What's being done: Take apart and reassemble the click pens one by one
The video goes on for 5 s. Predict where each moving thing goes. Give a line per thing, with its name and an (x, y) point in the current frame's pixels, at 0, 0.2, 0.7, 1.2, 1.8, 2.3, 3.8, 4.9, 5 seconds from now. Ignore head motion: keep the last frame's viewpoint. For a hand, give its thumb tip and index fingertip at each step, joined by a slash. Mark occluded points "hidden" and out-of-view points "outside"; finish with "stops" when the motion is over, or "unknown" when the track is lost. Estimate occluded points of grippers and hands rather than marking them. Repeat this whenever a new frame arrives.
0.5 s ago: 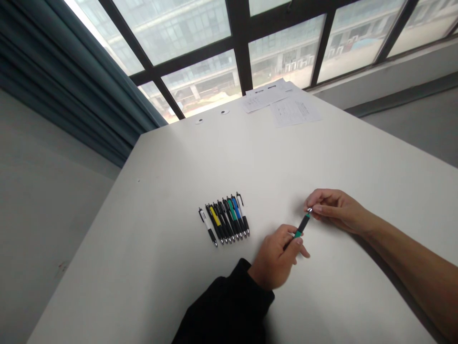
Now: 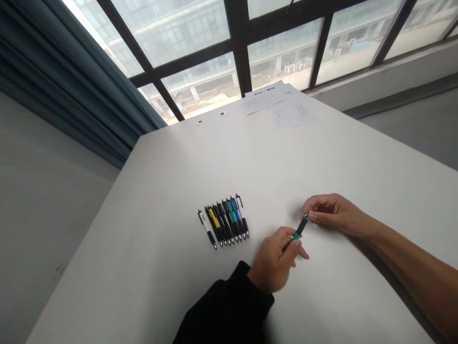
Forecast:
green click pen: (297, 235) (296, 236) (299, 240) (300, 240) (299, 240) (299, 240) (269, 237) (266, 228) (269, 219)
silver cone tip of green pen: (310, 213) (307, 218) (308, 222) (313, 222) (310, 223) hidden (288, 273) hidden hidden
left hand: (300, 241)/(302, 242) (300, 242)/(303, 244) (300, 244)/(308, 249) (304, 247)/(309, 249) (302, 245)/(307, 247) (303, 247)/(307, 248) (266, 218)/(261, 202) (264, 215)/(249, 201) (264, 216)/(244, 200)
right hand: (308, 217)/(306, 218) (305, 218)/(309, 222) (308, 223)/(310, 226) (310, 219)/(308, 226) (307, 219)/(313, 227) (305, 220)/(326, 230) (282, 257)/(284, 261) (283, 250)/(293, 256) (289, 235)/(298, 241)

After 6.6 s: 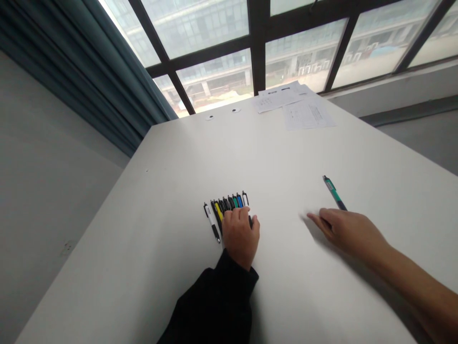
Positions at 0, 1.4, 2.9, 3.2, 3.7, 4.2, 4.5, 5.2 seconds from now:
white click pen with black grip: (248, 207) (289, 206) (290, 209) (291, 209) (291, 210) stops
left hand: (252, 217)/(250, 211) (260, 209)/(258, 206) (260, 207)/(258, 215) (261, 207)/(259, 216) (260, 207)/(260, 222) (260, 207)/(259, 229) stops
right hand: (310, 217)/(326, 229) (322, 213)/(318, 209) (322, 212)/(318, 215) (323, 212)/(319, 218) (323, 212)/(320, 220) (323, 212)/(323, 223) stops

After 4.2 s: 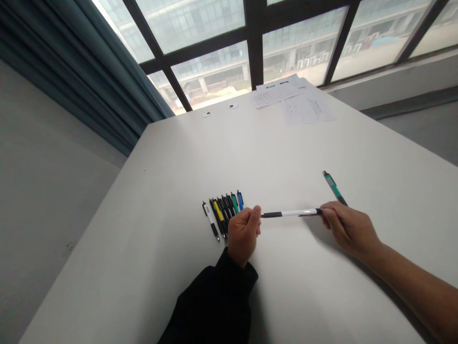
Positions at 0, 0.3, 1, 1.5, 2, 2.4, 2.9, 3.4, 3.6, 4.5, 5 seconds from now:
white click pen with black grip: (290, 213) (290, 215) (290, 216) (289, 214) (290, 217) (291, 220) (290, 213) (287, 208) (287, 209) (297, 222) (280, 221)
left hand: (258, 206)/(258, 228) (257, 206)/(258, 231) (255, 206)/(258, 230) (259, 205)/(260, 224) (257, 206)/(258, 234) (256, 208)/(260, 238) (260, 207)/(263, 216) (261, 209)/(260, 207) (259, 207)/(258, 209) (270, 216)/(271, 246) (273, 214)/(262, 206)
right hand: (324, 210)/(323, 221) (325, 211)/(324, 223) (324, 212)/(325, 224) (322, 213)/(323, 224) (324, 214)/(327, 227) (324, 214)/(328, 230) (323, 213)/(322, 220) (318, 214)/(318, 210) (318, 213)/(317, 213) (326, 207)/(328, 226) (296, 251)/(310, 265)

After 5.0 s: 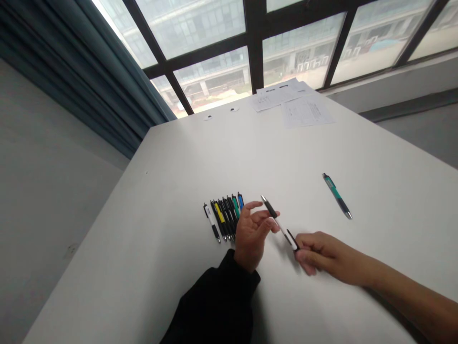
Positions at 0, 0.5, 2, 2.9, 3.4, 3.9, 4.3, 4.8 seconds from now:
white click pen with black grip: (280, 224) (280, 246) (263, 240) (264, 242) (265, 242) (263, 241) (263, 240) (259, 237)
silver cone tip of white pen: (263, 198) hidden (295, 239) (295, 237) (296, 237) (296, 235) (297, 235) (300, 229)
left hand: (273, 217)/(262, 209) (285, 229)/(280, 206) (290, 228)/(283, 256) (289, 228)/(296, 256) (290, 228)/(298, 257) (289, 228)/(288, 257) (288, 227)/(291, 257) (285, 226)/(292, 237)
right hand: (296, 253)/(310, 268) (295, 264)/(306, 285) (298, 242)/(296, 253) (297, 237)/(294, 239) (298, 239)/(294, 239) (298, 237)/(292, 236) (300, 237)/(296, 235) (303, 233)/(301, 233)

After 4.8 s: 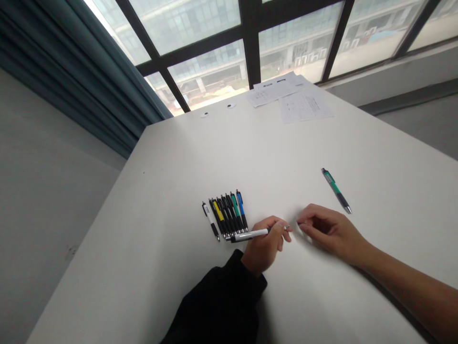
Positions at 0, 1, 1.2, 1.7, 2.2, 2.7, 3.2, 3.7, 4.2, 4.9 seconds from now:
white click pen with black grip: (258, 233) (262, 236) (261, 235) (246, 229) (248, 229) (249, 229) (262, 237) stops
thin ink refill: (288, 226) (293, 229) (294, 229) (281, 222) (282, 221) (284, 222) (297, 232) (295, 229) stops
left hand: (283, 221)/(290, 232) (291, 226)/(294, 243) (290, 225)/(294, 237) (274, 220)/(277, 230) (274, 219)/(278, 229) (275, 220)/(280, 229) (292, 232)/(293, 241) (288, 230)/(290, 238) stops
right hand: (301, 228)/(299, 227) (299, 234)/(294, 235) (300, 232)/(301, 235) (310, 230)/(315, 234) (309, 233)/(312, 236) (307, 230)/(312, 232) (305, 233)/(301, 230) (308, 232)/(307, 232) (306, 229)/(307, 233) (304, 229)/(305, 231)

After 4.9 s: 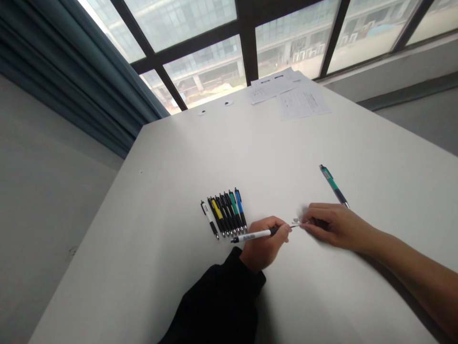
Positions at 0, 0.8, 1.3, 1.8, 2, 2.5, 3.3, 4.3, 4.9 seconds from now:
white click pen with black grip: (260, 234) (264, 236) (258, 231) (262, 232) (256, 227) (250, 228) (253, 228) (270, 234) (287, 230)
thin ink refill: (295, 226) (299, 230) (299, 225) (301, 227) (309, 216) (300, 227) (296, 226) (293, 224) hidden
left hand: (288, 226)/(291, 235) (293, 230)/(295, 239) (288, 221)/(294, 234) (275, 216)/(299, 235) (264, 209)/(284, 228) (253, 213)/(267, 234) (257, 210)/(271, 236) (275, 227)/(304, 256) (305, 246)/(297, 243)
right hand: (305, 225)/(305, 228) (306, 232)/(307, 234) (309, 225)/(316, 232) (314, 227)/(319, 233) (331, 212)/(337, 217) (316, 230)/(328, 232) (315, 230)/(322, 234) (313, 253)/(308, 241) (323, 240)/(320, 239)

